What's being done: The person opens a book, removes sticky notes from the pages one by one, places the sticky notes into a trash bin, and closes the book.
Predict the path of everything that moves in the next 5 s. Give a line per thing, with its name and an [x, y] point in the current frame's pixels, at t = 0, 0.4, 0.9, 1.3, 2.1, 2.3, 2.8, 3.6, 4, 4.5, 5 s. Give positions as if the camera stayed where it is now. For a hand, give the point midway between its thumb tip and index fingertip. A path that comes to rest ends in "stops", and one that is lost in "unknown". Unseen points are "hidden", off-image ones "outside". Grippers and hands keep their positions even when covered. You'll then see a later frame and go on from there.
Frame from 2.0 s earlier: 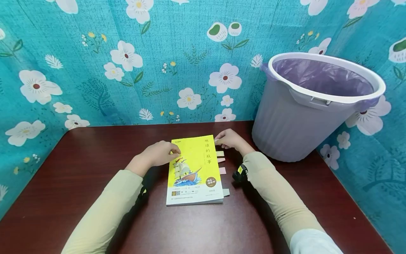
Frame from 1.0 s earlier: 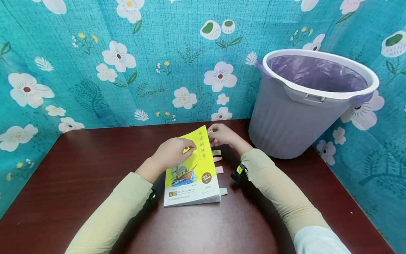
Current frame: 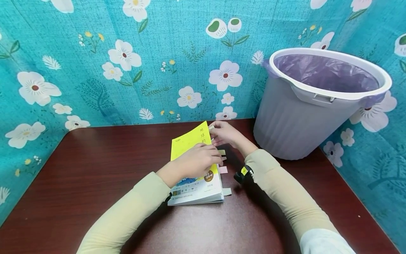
yellow paperback book: [195, 166] [195, 165] [195, 166] [195, 166] [195, 168] [193, 168] [183, 168] [178, 169] stops
narrow green sticky strip: hidden [210, 127] [210, 130] [209, 134] [211, 136] [212, 138] [213, 140] [213, 142] stops
left hand: [221, 167] [217, 165] [210, 163] [199, 158] [180, 154] [174, 156] [151, 168] [148, 175] [143, 177] [155, 175] [165, 172]
right hand: [212, 130] [211, 130] [211, 133] [212, 137] [216, 139] [217, 141] [217, 141] [219, 140] [216, 143] [212, 152] [209, 161]

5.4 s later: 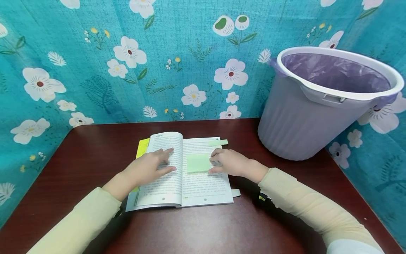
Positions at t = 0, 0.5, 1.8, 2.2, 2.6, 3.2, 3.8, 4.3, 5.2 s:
square green sticky note: [199, 163] [198, 163] [198, 159] [198, 159] [199, 158] [200, 158] [200, 157] [199, 157] [200, 153]
left hand: [177, 161] [183, 164] [189, 175] stops
right hand: [213, 168] [209, 168] [210, 165] [212, 166] [213, 166] [215, 166] [216, 166] [214, 164] [215, 157]

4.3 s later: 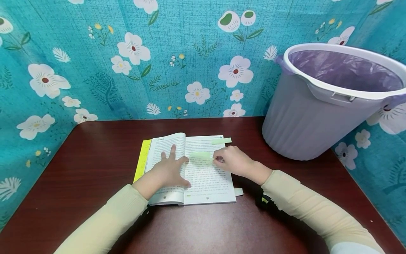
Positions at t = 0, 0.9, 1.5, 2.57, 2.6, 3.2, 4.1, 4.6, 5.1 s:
square green sticky note: [202, 156] [203, 152] [210, 145] [223, 137] [224, 137] [230, 127] [250, 107] [266, 94] [284, 68]
right hand: [217, 163] [218, 156] [225, 152] [240, 144] [241, 143] [248, 133] [269, 116] [286, 104] [307, 79]

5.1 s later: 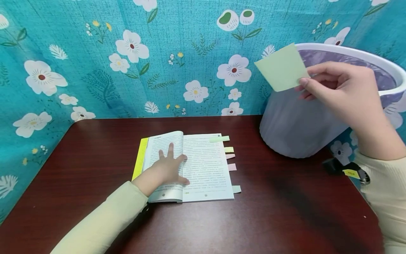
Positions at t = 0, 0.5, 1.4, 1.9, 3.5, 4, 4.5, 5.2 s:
square green sticky note: [282, 68] [318, 45] [319, 68] [310, 72] hidden hidden hidden hidden
right hand: [304, 79] [338, 56] [346, 63] [337, 74] unknown

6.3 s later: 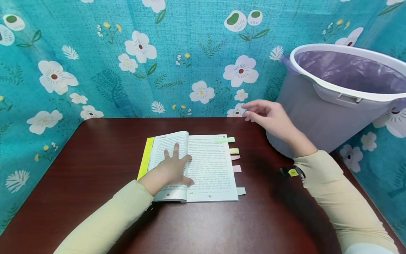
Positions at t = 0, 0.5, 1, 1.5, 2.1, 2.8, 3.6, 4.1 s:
narrow green sticky strip: [225, 140] [225, 140] [225, 140] [224, 140] [225, 140] [226, 141] [234, 141] [236, 140]
right hand: [248, 110] [234, 124] [232, 137] [232, 139] [233, 140] [236, 141] [242, 141] [245, 139]

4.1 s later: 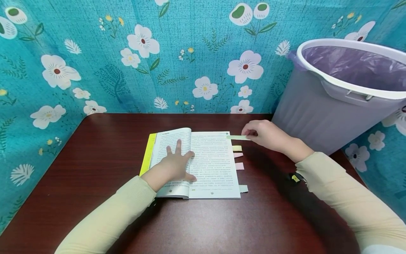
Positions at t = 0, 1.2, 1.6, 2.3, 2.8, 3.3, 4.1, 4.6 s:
narrow green sticky strip: [239, 138] [253, 125] [264, 118] [279, 100] [300, 83] [335, 62] [352, 68] [350, 75]
right hand: [249, 137] [268, 126] [279, 119] [300, 100] [325, 80] [365, 55] [383, 61] [379, 62]

